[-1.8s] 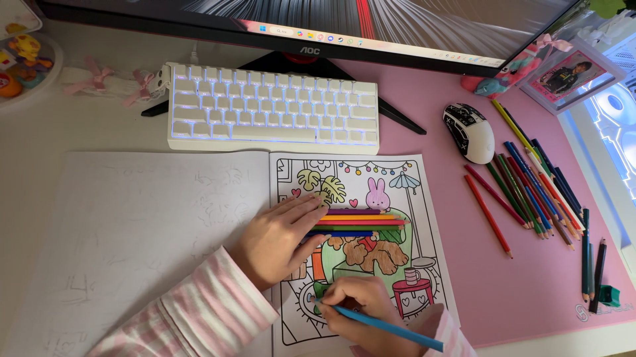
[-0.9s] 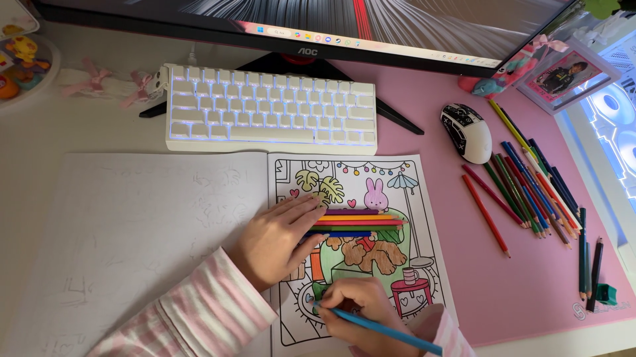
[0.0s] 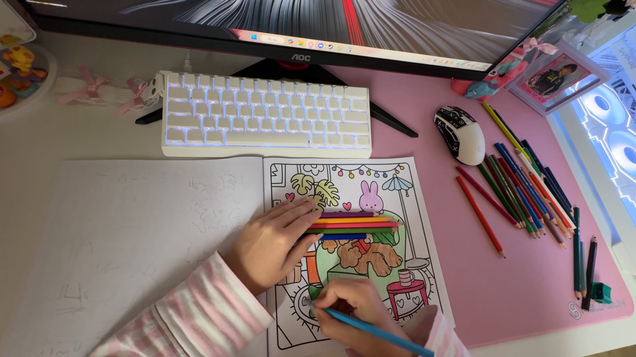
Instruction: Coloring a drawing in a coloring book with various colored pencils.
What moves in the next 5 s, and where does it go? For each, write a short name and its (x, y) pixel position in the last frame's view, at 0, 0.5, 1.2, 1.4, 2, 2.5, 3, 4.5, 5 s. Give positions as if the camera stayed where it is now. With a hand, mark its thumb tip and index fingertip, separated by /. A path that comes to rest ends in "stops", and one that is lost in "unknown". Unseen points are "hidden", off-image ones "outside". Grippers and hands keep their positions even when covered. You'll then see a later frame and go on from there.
light blue pencil: (374, 330) (403, 270) (330, 204) (326, 205) (341, 202) stops
purple pencil: (340, 214) (340, 214) (340, 214) (340, 214) (376, 257) (403, 290) (386, 300) (387, 299) (403, 317)
left hand: (312, 236)/(316, 212) (312, 230)/(315, 210) (293, 214)/(296, 196) (296, 215)/(298, 201) (296, 213)/(293, 186) (320, 272)/(333, 246) (323, 269)/(333, 224) (326, 260)/(330, 220) (326, 259)/(330, 221)
right hand: (318, 317)/(326, 316) (370, 268)/(386, 288) (347, 200)/(347, 190) (348, 217)/(344, 215) (377, 215)/(387, 202) (355, 323)/(356, 321) (344, 328)/(352, 322) (344, 328)/(354, 326) (348, 332)/(354, 326)

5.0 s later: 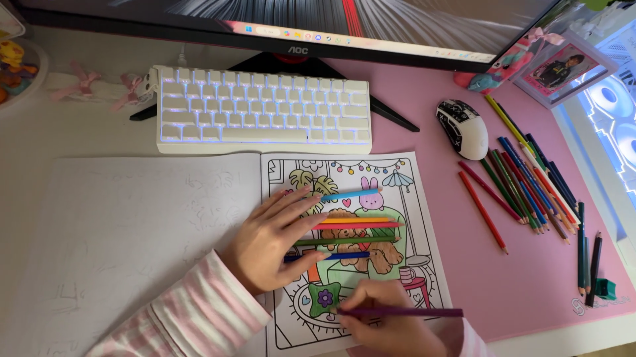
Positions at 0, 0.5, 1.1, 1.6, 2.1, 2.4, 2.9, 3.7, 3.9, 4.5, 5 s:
purple pencil: (399, 311) (395, 314) (394, 313) (396, 315) (398, 315) (399, 318) (396, 321) (391, 316) (392, 317) (395, 322) (400, 335)

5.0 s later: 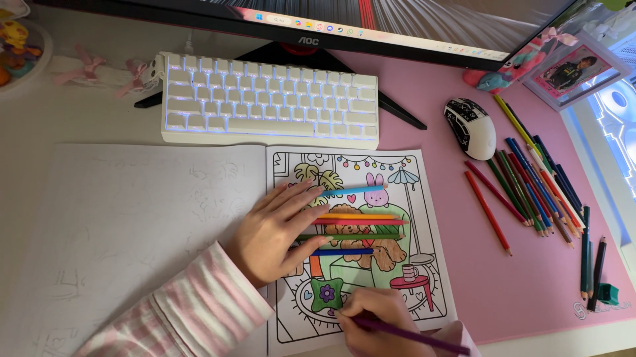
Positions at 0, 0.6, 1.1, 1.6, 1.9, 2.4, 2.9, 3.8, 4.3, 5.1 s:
purple pencil: (403, 333) (363, 225) (349, 209) (353, 205) stops
yellow-orange pencil: (351, 216) (351, 216) (351, 216) (424, 212) (529, 280) (422, 292) (420, 294) (423, 298) (425, 305) (426, 308)
left hand: (324, 238)/(325, 206) (314, 225)/(308, 200) (316, 232)/(311, 203) (302, 221)/(272, 166) (322, 240)/(317, 193) stops
right hand: (343, 324)/(354, 327) (385, 228)/(388, 221) (381, 228)/(372, 217) (425, 238)/(430, 217) (503, 290)/(469, 329) (351, 308)/(365, 306) (351, 307)/(366, 307) (354, 308)/(369, 310) stops

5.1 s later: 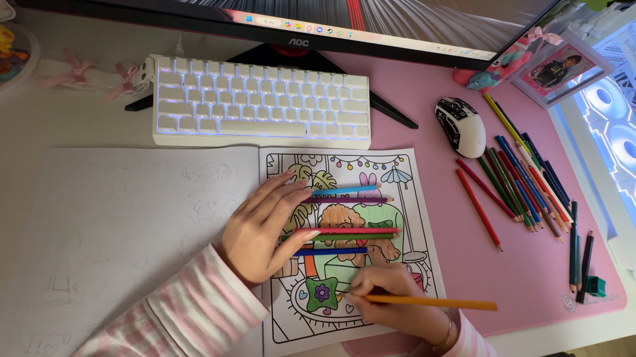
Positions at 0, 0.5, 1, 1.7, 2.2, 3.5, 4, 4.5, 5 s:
yellow-orange pencil: (420, 301) (429, 305) (373, 220) (344, 214) (356, 211) stops
pink-red pencil: (349, 231) (349, 231) (349, 231) (343, 229) (463, 289) (435, 317) stops
left hand: (316, 232)/(308, 192) (317, 233)/(308, 193) (296, 210)/(303, 187) (303, 212)/(304, 190) (300, 215)/(302, 195) stops
right hand: (350, 302)/(369, 306) (354, 305)/(366, 306) (386, 233)/(412, 235) (365, 225)/(366, 229) (433, 255)/(401, 283) (360, 318)/(378, 324) (363, 320)/(376, 324) (362, 318)/(369, 321) (362, 318)/(374, 321)

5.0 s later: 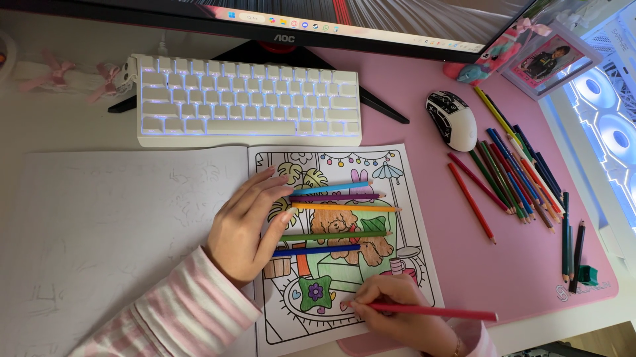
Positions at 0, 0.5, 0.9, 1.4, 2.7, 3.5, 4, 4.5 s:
pink-red pencil: (423, 310) (414, 334) (393, 339) (394, 339) (392, 341) (443, 327) (348, 229) (341, 222)
right hand: (356, 313)/(367, 316) (359, 318)/(370, 323) (352, 321)/(369, 332) (353, 322)/(370, 331) (355, 320)/(371, 333) (400, 308)/(394, 316) (369, 232)/(370, 226) (368, 252)/(360, 237)

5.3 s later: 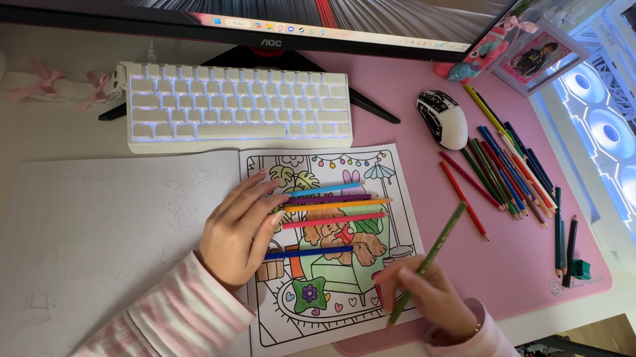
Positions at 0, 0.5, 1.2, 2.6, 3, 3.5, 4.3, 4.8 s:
olive green pencil: (427, 264) (431, 282) (427, 284) (432, 297) (436, 314) (415, 332) (413, 334) (419, 332)
right hand: (399, 273)/(380, 280) (364, 308)/(372, 307) (360, 311)/(373, 308) (362, 313)/(372, 308) (365, 311)/(362, 293) (364, 317)/(371, 311) (360, 319)/(368, 323) (358, 317)/(365, 319)

